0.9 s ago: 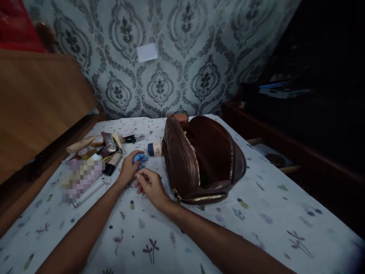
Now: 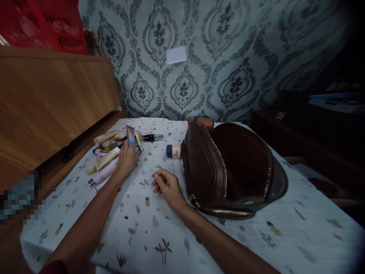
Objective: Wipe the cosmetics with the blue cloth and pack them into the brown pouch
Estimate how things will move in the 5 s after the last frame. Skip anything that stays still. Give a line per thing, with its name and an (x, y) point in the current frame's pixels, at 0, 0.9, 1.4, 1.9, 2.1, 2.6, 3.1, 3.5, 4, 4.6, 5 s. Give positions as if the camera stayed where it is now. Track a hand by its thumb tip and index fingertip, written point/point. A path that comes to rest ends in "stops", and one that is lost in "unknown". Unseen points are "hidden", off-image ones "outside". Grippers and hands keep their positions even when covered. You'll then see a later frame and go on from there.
blue cloth: (133, 145) (133, 146) (150, 160) (150, 155) (146, 151) (128, 150) (119, 145) (129, 140) (141, 136) (154, 131) (154, 137)
metallic taupe tube: (131, 135) (145, 145) (154, 153) (152, 155) (150, 155) (143, 155) stops
left hand: (137, 150)/(138, 144) (138, 144)/(137, 141) (153, 152)/(154, 152) (147, 158)/(154, 152) (150, 157)/(149, 154) (128, 142)/(130, 139) (116, 138)/(120, 135) (143, 129)/(142, 128) (149, 131)/(146, 128) (158, 133)/(156, 123) (159, 145)/(159, 134)
right hand: (153, 174)/(153, 179) (154, 173)/(153, 176) (161, 170)/(163, 163) (159, 171)/(160, 165) (159, 172)/(159, 167) (158, 172)/(158, 170) (158, 173)/(157, 171) (158, 173)/(157, 171) (157, 173)/(156, 172) stops

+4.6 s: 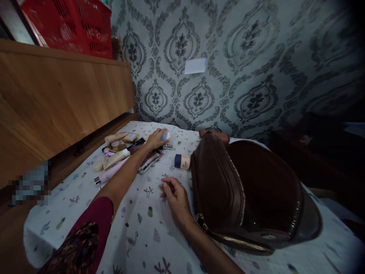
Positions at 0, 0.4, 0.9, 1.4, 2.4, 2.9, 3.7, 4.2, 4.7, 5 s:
blue cloth: (164, 137) (164, 144) hidden hidden hidden hidden (180, 161) (182, 163) stops
round pink and white compact: (167, 135) (169, 142) (168, 142) (169, 142) (169, 154) hidden hidden hidden hidden hidden
beige jar with navy lid: (182, 161) (182, 161) (182, 161) (182, 161) (182, 161) (184, 154) (185, 147) (188, 148) (187, 145) (167, 139)
black bottle with silver cap: (166, 145) (161, 140) (158, 135) (156, 137) (154, 140) stops
left hand: (168, 140)/(167, 130) (167, 152)/(169, 140) (157, 135)/(155, 131) (171, 137)/(167, 134) (167, 158)/(167, 158) (183, 161)/(182, 151) (188, 147)/(184, 139) (176, 148)/(171, 146) (187, 151)/(190, 141) (171, 141)/(169, 131)

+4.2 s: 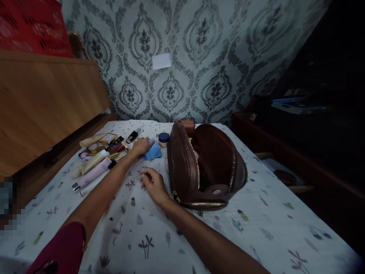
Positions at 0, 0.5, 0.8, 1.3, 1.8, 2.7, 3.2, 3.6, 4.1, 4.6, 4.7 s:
blue cloth: (153, 152) (153, 152) (153, 152) (155, 154) (154, 157) (151, 159) (147, 163) (140, 163) (143, 171) (141, 168) (140, 168)
round pink and white compact: hidden hidden hidden (147, 164) (147, 166) (144, 176) (145, 179) stops
beige jar with navy lid: (164, 139) (163, 136) (144, 134) stops
left hand: (153, 140)/(149, 140) (163, 141)/(164, 132) (148, 135)/(145, 126) (153, 151)/(152, 146) (145, 160)/(146, 155) (146, 160)/(152, 154) (148, 167)/(147, 164) (140, 164)/(136, 162) (147, 171)/(147, 169) (144, 170)/(145, 167) (143, 170)/(144, 167)
right hand: (142, 176)/(139, 175) (142, 176)/(139, 176) (141, 176)/(139, 176) (146, 171)/(143, 171) (151, 170)/(155, 155) (137, 174)/(143, 166) unknown

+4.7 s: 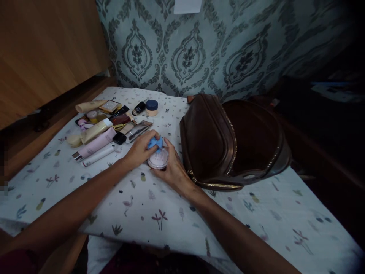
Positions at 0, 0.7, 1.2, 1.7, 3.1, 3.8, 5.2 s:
blue cloth: (155, 143) (151, 142) (148, 144) (152, 148) (147, 158) (151, 151) (146, 155)
round pink and white compact: (158, 158) (162, 153) (161, 147) hidden (158, 154) (159, 152) (162, 146)
left hand: (157, 145)/(158, 143) (157, 139)/(154, 136) (155, 137)/(151, 133) (158, 142)/(155, 138) (159, 131)/(162, 143) (154, 136)/(162, 141) (157, 146)/(162, 137)
right hand: (151, 170)/(163, 138) (155, 154)/(164, 143) (158, 153)/(164, 144) unknown

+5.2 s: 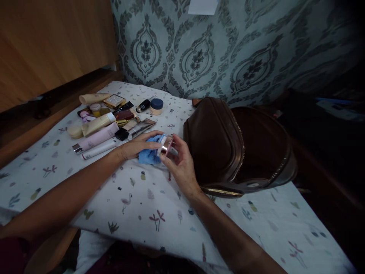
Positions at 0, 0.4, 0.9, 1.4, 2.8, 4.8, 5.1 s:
left hand: (162, 145)/(166, 137) (160, 136)/(161, 131) (161, 142)/(165, 136) (161, 146)/(166, 136) (162, 150)/(168, 138) (166, 148)/(160, 136) (169, 140)/(164, 134)
right hand: (160, 154)/(171, 134) (159, 155)/(172, 133) (159, 156)/(171, 133) (159, 156)/(170, 134) (161, 153)/(169, 140) (161, 161)/(175, 139) (167, 150)/(167, 139)

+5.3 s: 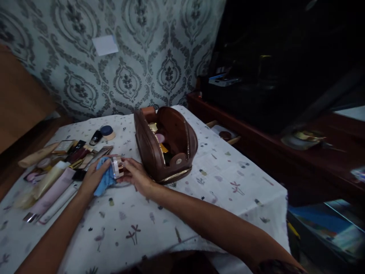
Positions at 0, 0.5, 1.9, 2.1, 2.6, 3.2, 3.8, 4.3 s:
blue cloth: (104, 178) hidden (137, 131) (132, 135) (131, 140) stops
round pink and white compact: (118, 167) (116, 167) (138, 161) (138, 167) (158, 123) (158, 127) hidden hidden
brown leather pouch: (165, 145) (165, 145) (167, 134) (166, 136) (162, 150) (163, 147) stops
right hand: (119, 160)/(117, 161) (115, 164)/(118, 166) (140, 174)/(137, 162) (142, 177)/(136, 164) (161, 120)/(164, 127) (157, 124)/(162, 123) (159, 123)/(159, 120) unknown

